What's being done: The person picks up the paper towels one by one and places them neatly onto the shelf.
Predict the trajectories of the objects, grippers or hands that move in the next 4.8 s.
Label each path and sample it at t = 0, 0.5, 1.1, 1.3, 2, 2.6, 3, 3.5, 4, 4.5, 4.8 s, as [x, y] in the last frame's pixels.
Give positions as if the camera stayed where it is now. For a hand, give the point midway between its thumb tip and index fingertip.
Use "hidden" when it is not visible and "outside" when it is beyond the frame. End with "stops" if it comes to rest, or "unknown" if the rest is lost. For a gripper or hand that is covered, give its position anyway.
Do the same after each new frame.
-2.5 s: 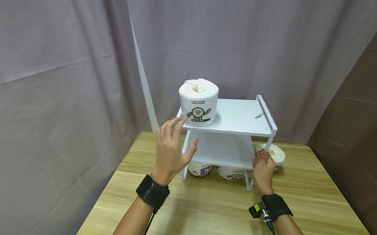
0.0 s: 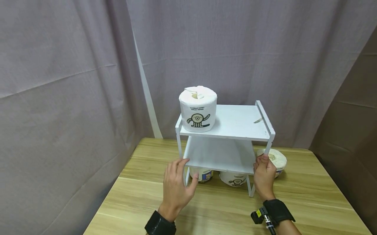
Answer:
left hand: [199, 166] [201, 171] [201, 176] [201, 177] [204, 180] [206, 179] [207, 178] [210, 177] [212, 174] [214, 170] [214, 170]

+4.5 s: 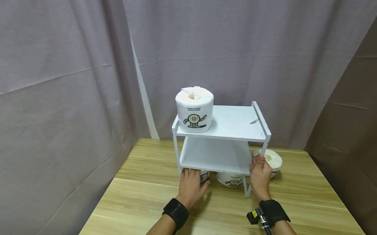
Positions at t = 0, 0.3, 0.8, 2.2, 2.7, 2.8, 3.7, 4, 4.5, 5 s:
cream paper roll with blue label and brown band: [200, 175] [200, 175] [200, 175] [200, 176] [201, 178] [201, 178] [200, 181] stops
left hand: [210, 171] [211, 170] [210, 169] [205, 172] [207, 172] [208, 173] [207, 179] [205, 180] stops

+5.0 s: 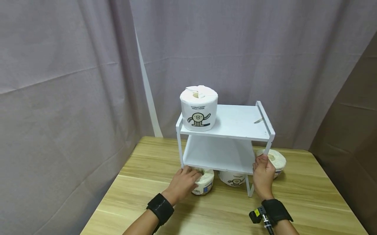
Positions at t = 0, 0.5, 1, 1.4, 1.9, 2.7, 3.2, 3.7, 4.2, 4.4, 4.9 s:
cream paper roll with blue label and brown band: [201, 181] [202, 184] [202, 187] [204, 189] [203, 191] [200, 177] [199, 164] [199, 155] [200, 152] stops
left hand: [206, 180] [207, 184] [207, 190] [208, 193] [208, 195] [205, 181] [207, 167] [208, 156] [210, 150] [210, 148] [210, 147]

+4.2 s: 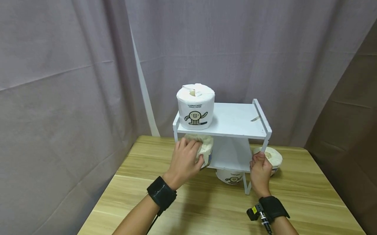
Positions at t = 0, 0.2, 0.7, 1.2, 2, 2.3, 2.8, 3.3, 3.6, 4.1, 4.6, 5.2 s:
left hand: [207, 149] [208, 147] [208, 145] [205, 147] [198, 146] [201, 146] [206, 147] [211, 147] [213, 147] [210, 150] [200, 146] [201, 149]

